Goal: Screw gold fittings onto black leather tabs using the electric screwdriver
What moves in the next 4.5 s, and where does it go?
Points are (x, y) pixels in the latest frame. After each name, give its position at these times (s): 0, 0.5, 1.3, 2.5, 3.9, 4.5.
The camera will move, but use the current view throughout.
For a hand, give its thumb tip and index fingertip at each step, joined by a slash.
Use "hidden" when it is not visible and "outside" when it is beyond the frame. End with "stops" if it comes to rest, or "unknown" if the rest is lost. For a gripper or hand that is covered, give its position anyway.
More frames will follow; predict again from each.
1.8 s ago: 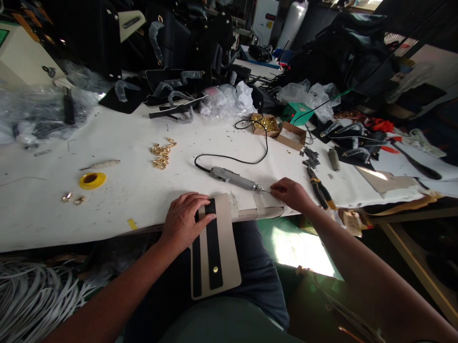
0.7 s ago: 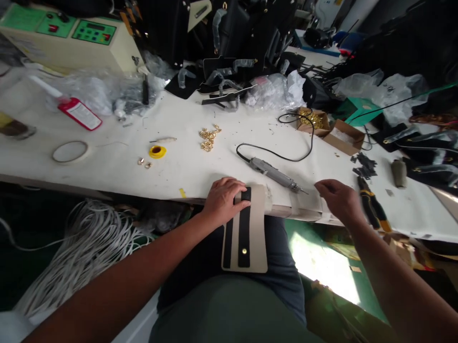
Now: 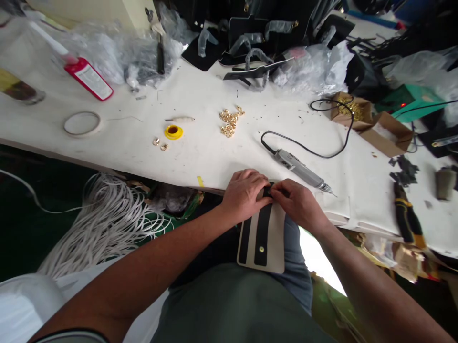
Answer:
gray corded electric screwdriver: (301, 170) (301, 170) (301, 170) (296, 168) (350, 166) (340, 166)
right hand: (272, 191)/(272, 195) (271, 192)/(273, 195) (271, 191)/(276, 192) (282, 161)/(290, 156) (302, 172)/(305, 187) (291, 172)/(293, 185)

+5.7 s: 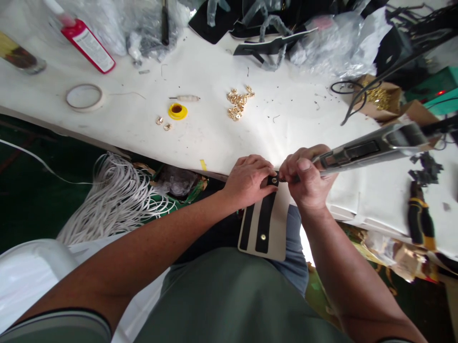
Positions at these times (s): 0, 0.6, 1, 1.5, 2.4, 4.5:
gray corded electric screwdriver: (352, 154) (346, 155) (318, 156) (331, 148) (346, 148) hidden
right hand: (298, 160)/(305, 168) (296, 161)/(296, 168) (281, 163)/(288, 172) (286, 159)/(293, 165) (295, 155)/(300, 165) unknown

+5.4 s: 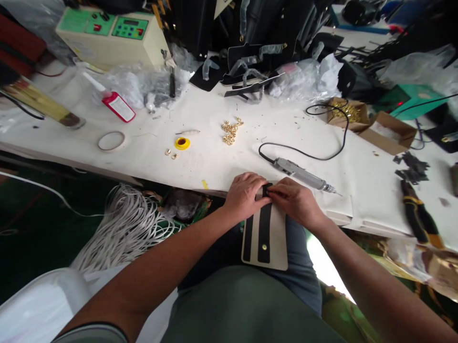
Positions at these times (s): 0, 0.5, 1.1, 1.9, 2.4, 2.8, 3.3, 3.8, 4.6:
beige and black leather panel with handle: (265, 227) (264, 227) (266, 223) (255, 226) (263, 224) (265, 240) (266, 240) (271, 243) (282, 232)
left hand: (270, 200)/(268, 184) (271, 200)/(269, 186) (266, 199)/(260, 188) (247, 210)/(253, 206) (259, 221)/(266, 213) (260, 222)/(271, 217) (261, 220)/(270, 216) (267, 227)/(276, 216) (271, 249)/(278, 216)
right hand: (271, 194)/(267, 191) (269, 194)/(271, 193) (275, 190)/(279, 176) (274, 209)/(274, 201) (273, 219)/(268, 214) (281, 226)/(272, 221) (283, 226)/(278, 223) (289, 234)/(290, 233) (287, 256)/(292, 240)

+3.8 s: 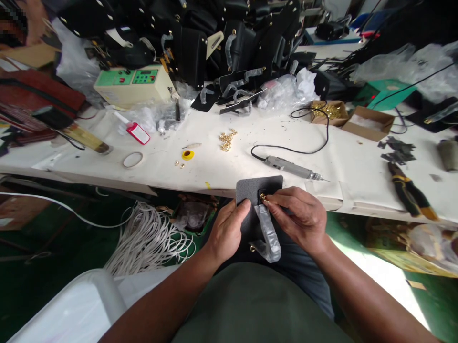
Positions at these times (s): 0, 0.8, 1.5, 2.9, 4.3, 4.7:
beige and black leather panel with handle: (256, 213) (260, 201) (258, 223) (258, 214) stops
gray corded electric screwdriver: (291, 168) (291, 168) (291, 168) (288, 167) (292, 150) (285, 150)
left hand: (250, 200)/(260, 195) (253, 213)/(259, 192) (257, 197)/(259, 186) (262, 192)/(262, 184) stops
right hand: (270, 206)/(267, 202) (265, 217)/(268, 206) (267, 190)/(260, 192) (278, 167)/(286, 159) (265, 154)/(272, 167) (259, 156)/(267, 170)

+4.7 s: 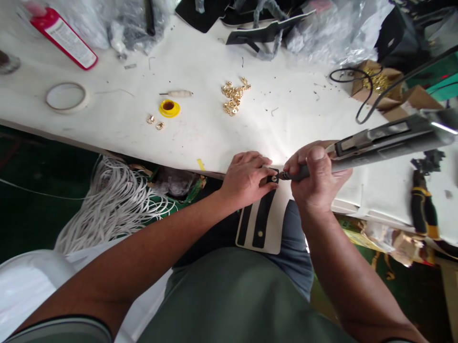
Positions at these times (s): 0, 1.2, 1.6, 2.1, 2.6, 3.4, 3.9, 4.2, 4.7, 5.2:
gray corded electric screwdriver: (365, 149) hidden (346, 137) (344, 139) (348, 138) (350, 141) (355, 141) (375, 132) (311, 156) (309, 152)

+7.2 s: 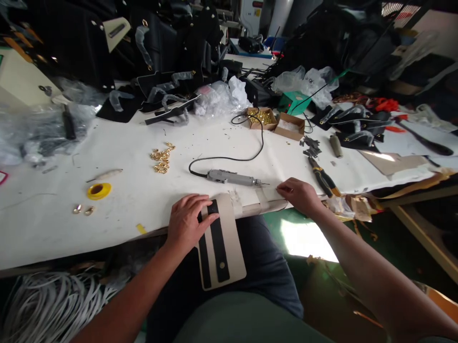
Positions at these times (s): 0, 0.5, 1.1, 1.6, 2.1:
right hand: (280, 190)/(278, 191) (280, 191)/(277, 191) (281, 188)/(277, 191) (283, 181)/(280, 185) (296, 150)/(293, 154)

